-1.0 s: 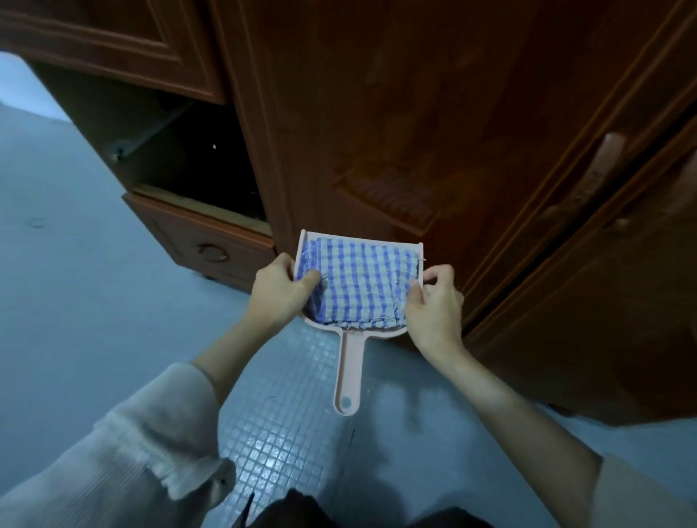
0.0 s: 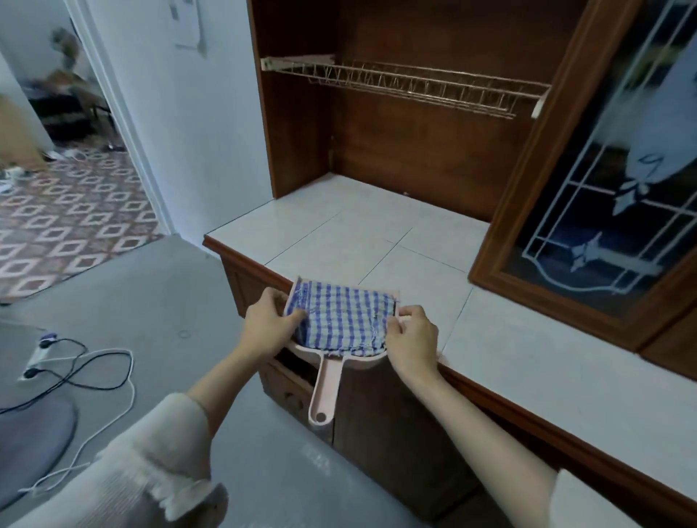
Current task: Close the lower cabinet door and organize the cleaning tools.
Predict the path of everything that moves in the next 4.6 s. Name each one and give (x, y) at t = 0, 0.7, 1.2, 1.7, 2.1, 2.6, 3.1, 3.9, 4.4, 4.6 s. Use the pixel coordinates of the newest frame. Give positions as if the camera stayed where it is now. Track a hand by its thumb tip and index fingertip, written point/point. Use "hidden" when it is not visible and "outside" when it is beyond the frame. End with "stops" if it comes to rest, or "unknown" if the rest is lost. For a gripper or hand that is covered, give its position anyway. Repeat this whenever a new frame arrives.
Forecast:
pink plastic dustpan: (338, 346) (368, 270) (365, 276) (356, 246) stops
blue and white checkered cloth: (343, 318) (384, 277) (390, 280) (377, 267) (405, 234) (434, 253) (414, 255) (406, 254) (410, 259) (415, 257)
left hand: (302, 306)/(290, 303) (358, 262)/(354, 252) (378, 294)/(384, 281) (393, 236)/(388, 239) (397, 188)/(391, 198) (402, 203)/(399, 218) (396, 247)/(406, 228) (388, 231)/(375, 234) (382, 248)/(376, 242) (403, 241)/(418, 212)
right hand: (394, 314)/(398, 311) (426, 284)/(430, 279) (422, 290)/(431, 284) (407, 245)/(422, 251) (428, 230)/(426, 234) (424, 221)/(439, 228) (401, 227)/(412, 238) (448, 256)/(448, 259) (440, 243)/(435, 239) (429, 231)/(418, 225)

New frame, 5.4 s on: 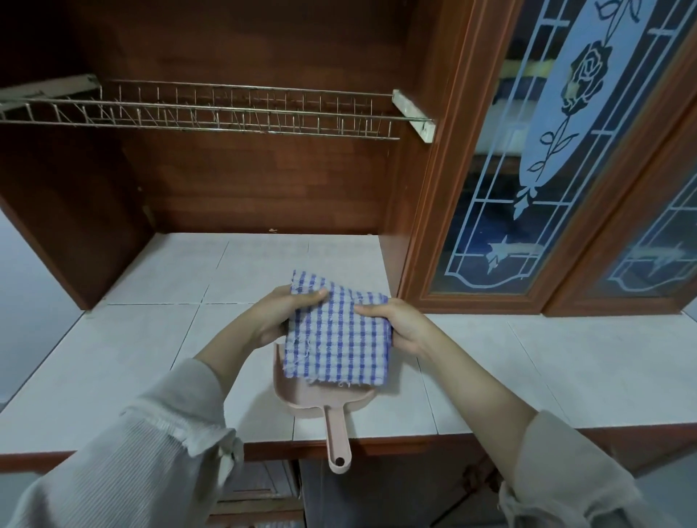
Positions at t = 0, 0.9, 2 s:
blue and white checkered cloth: (338, 332) (344, 320) (324, 368)
left hand: (330, 292)/(334, 302) (294, 303)/(315, 301) (290, 359)/(275, 351)
right hand: (352, 310)/(346, 304) (386, 307)/(372, 306) (358, 359)/(364, 354)

